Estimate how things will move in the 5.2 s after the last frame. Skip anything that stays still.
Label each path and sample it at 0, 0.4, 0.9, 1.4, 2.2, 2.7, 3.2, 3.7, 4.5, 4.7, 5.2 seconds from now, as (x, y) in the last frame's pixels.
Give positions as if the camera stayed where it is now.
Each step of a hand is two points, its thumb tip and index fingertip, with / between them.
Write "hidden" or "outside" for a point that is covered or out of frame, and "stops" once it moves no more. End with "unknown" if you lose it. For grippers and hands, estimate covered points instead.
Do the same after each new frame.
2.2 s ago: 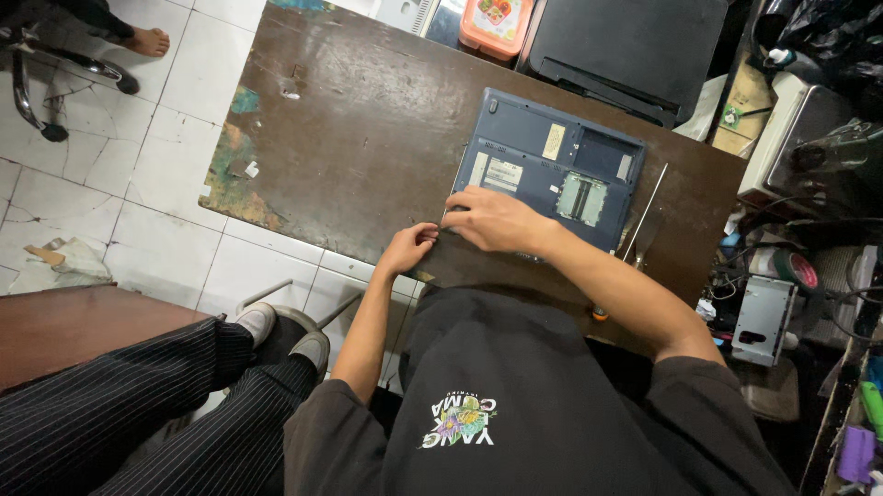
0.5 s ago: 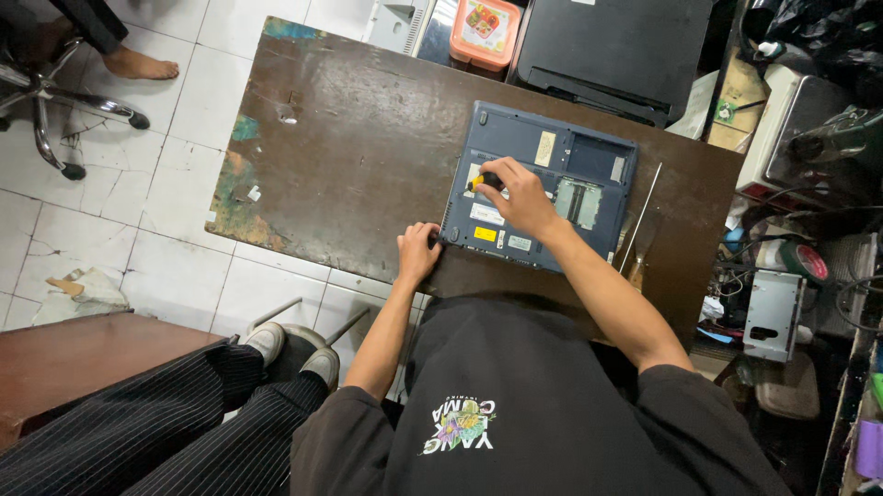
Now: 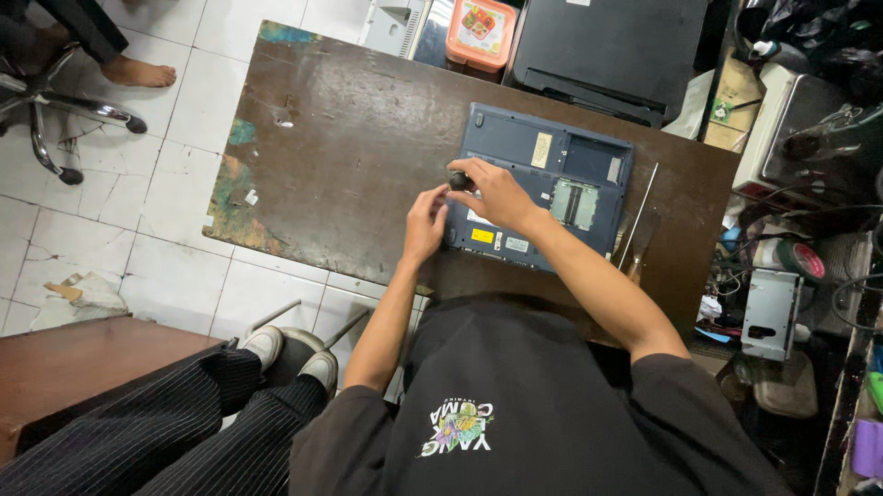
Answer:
left hand: (445, 207)/(448, 186) (455, 191)/(461, 191) (454, 192)/(459, 189) (453, 194)/(460, 191) (455, 194)/(460, 191) (453, 197)/(459, 189) (454, 194)/(455, 188) (457, 193)/(451, 191) (459, 192)/(454, 190) (460, 191)/(455, 190) (453, 196)/(454, 190)

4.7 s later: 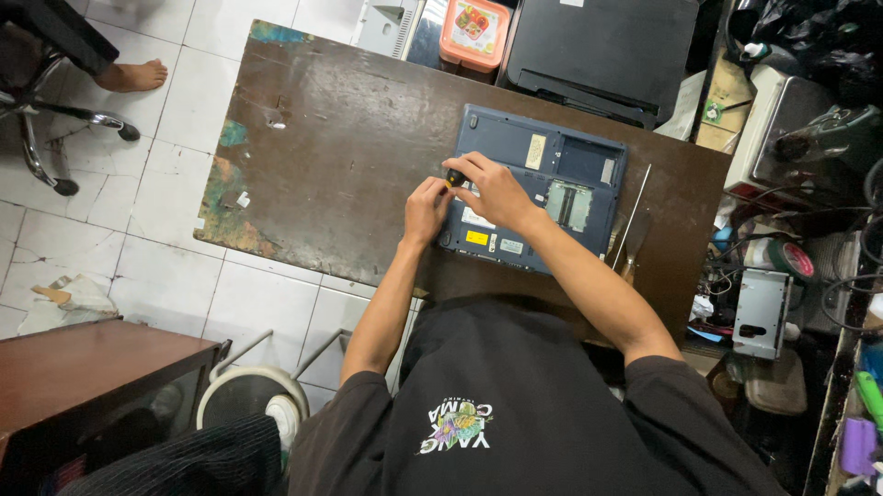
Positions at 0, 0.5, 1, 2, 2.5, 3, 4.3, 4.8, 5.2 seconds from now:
right hand: (453, 192)/(444, 165) (446, 201)/(434, 167) (445, 200)/(450, 170) (447, 192)/(450, 168) (449, 197)/(446, 151) (450, 191)/(447, 151) (443, 195)/(452, 183) (440, 193)/(447, 190) (445, 187)/(448, 190)

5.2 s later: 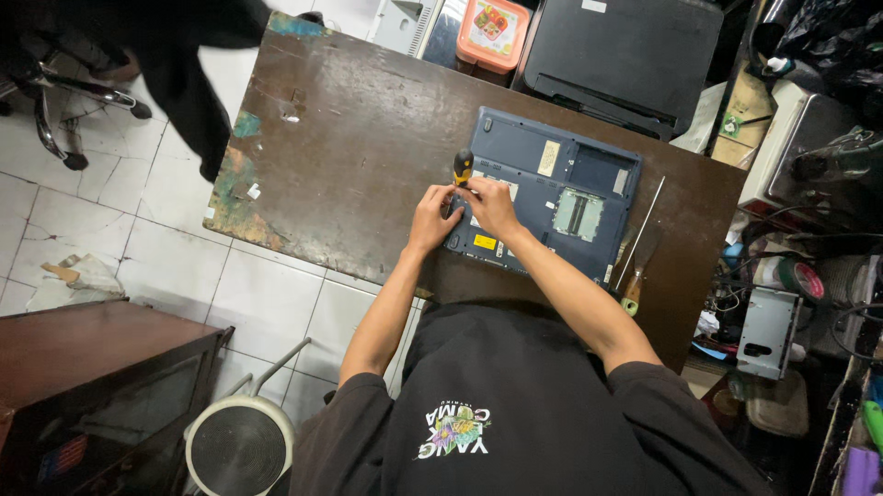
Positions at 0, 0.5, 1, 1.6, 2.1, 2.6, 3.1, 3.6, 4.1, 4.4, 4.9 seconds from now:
yellow and black screwdriver: (461, 174) (489, 176) (571, 202) (630, 245) (626, 203) (605, 172) (601, 167) (600, 166) (600, 171) (597, 173) (586, 175)
left hand: (462, 210)/(457, 188) (456, 205)/(459, 202) (461, 202)/(459, 201) (527, 222)/(530, 203) (566, 230)/(570, 200) (565, 208)/(570, 188) (572, 209)/(569, 178) stops
right hand: (456, 190)/(460, 193) (481, 192)/(482, 191) (556, 206)/(555, 204) (611, 245)/(611, 241) (603, 206)/(604, 204) (590, 179)/(591, 174) (584, 176)/(584, 172) (586, 175)/(584, 172) (585, 177)/(583, 175) (584, 179)/(581, 175) (576, 180)/(578, 178)

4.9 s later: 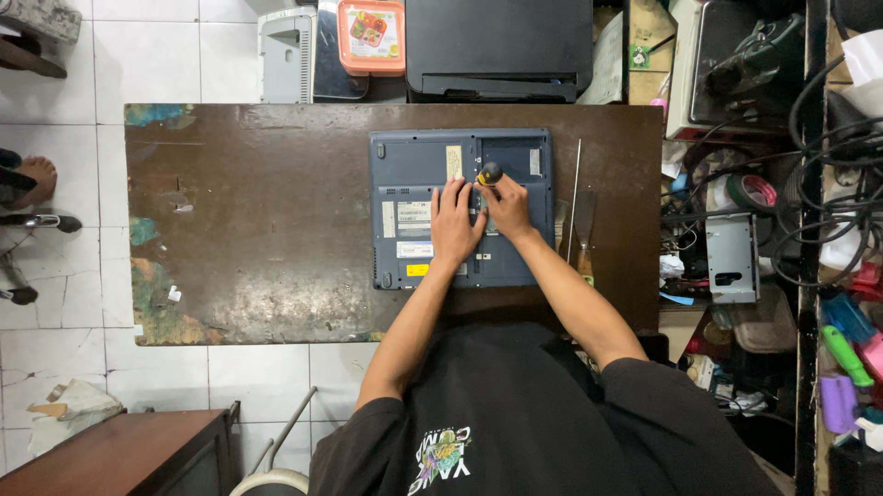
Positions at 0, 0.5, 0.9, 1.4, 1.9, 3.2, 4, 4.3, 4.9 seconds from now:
yellow and black screwdriver: (486, 176) (490, 169) (487, 168) (484, 168) (489, 159) (485, 162) (485, 156) stops
left hand: (484, 213)/(470, 184) (480, 205)/(473, 185) (480, 191)/(478, 181) (490, 178)/(487, 157) (499, 184)/(488, 150) (499, 173)/(480, 167) (500, 170)/(480, 162) stops
right hand: (477, 184)/(479, 181) (477, 179)/(475, 179) (472, 181)/(483, 179) (481, 183)/(485, 187) (472, 173)/(479, 145) (477, 184)/(483, 181) stops

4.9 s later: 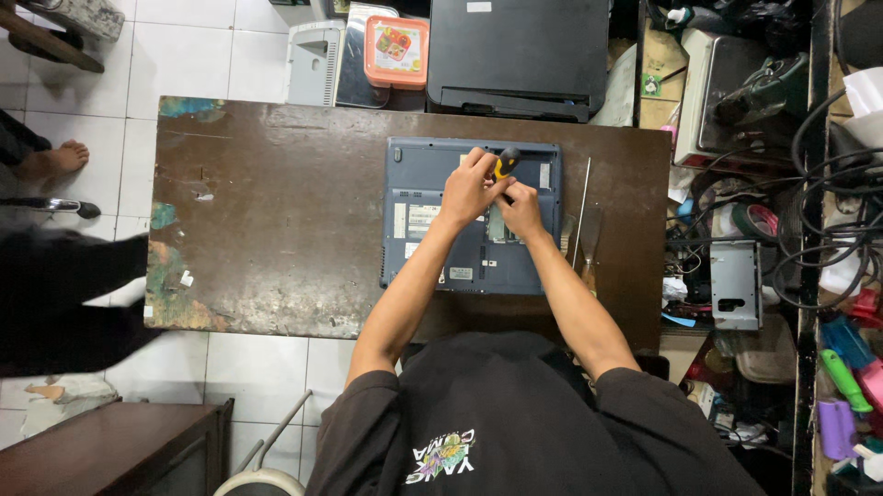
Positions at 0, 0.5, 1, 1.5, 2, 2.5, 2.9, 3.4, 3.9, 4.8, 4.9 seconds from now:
yellow and black screwdriver: (502, 167) (500, 169) (499, 168) (499, 168) (499, 170) (498, 170) (497, 169) (499, 170) (429, 165) (538, 235) (538, 235)
left hand: (512, 182)/(496, 169) (511, 181)/(494, 171) (508, 184)/(491, 175) (508, 184)/(492, 175) (507, 186)/(492, 174) (507, 186)/(492, 176) (506, 185)/(489, 175) (506, 185)/(493, 173) (442, 175)/(437, 181) (546, 253)/(540, 236) (547, 251)/(540, 237)
right hand: (491, 190)/(491, 194) (491, 189)/(491, 192) (491, 192)/(492, 194) (489, 189)/(491, 194) (488, 191)/(489, 195) (490, 189)/(490, 195) (488, 190)/(489, 196) (488, 189)/(489, 192) (578, 242)/(582, 231) (581, 238)/(595, 217) (586, 236)/(596, 211)

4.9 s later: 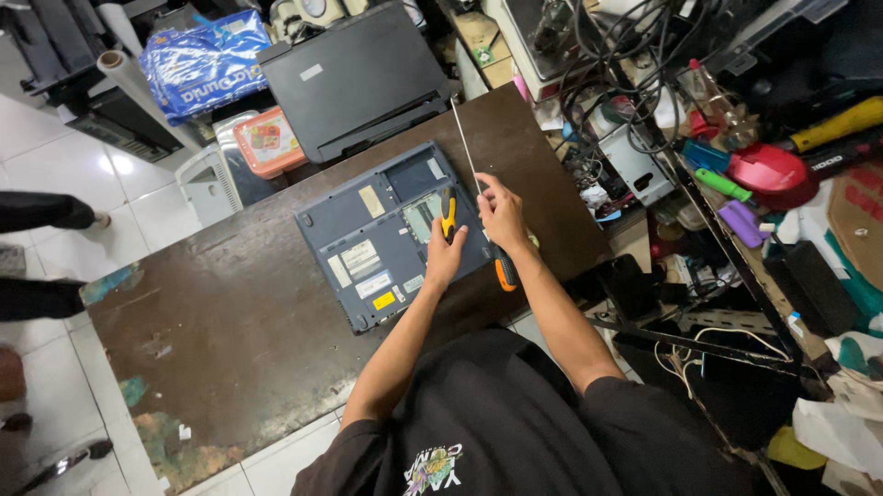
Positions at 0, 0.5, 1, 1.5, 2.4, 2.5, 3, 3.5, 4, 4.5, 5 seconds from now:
yellow and black screwdriver: (448, 219) (379, 221) (338, 187) (349, 175) (349, 172) (348, 171) (347, 171) (349, 172) (347, 174) (344, 211) (345, 218)
long screwdriver with orange and black handle: (483, 197) (402, 216) (400, 182) (393, 177) stops
left hand: (462, 227)/(452, 220) (415, 232)/(393, 215) (375, 195)/(347, 178) (372, 181)/(360, 168) (373, 178)/(360, 166) (374, 178)/(361, 166) (374, 178)/(361, 166) (373, 177)/(360, 165) (375, 180)/(359, 168) (346, 216)/(354, 220) (347, 223)/(355, 226)
right hand: (481, 197)/(475, 174) (403, 203)/(391, 191) (385, 198)/(400, 211) (387, 199)/(395, 208) (389, 197)/(396, 205) (390, 195)/(398, 205) (387, 194)/(394, 204) stops

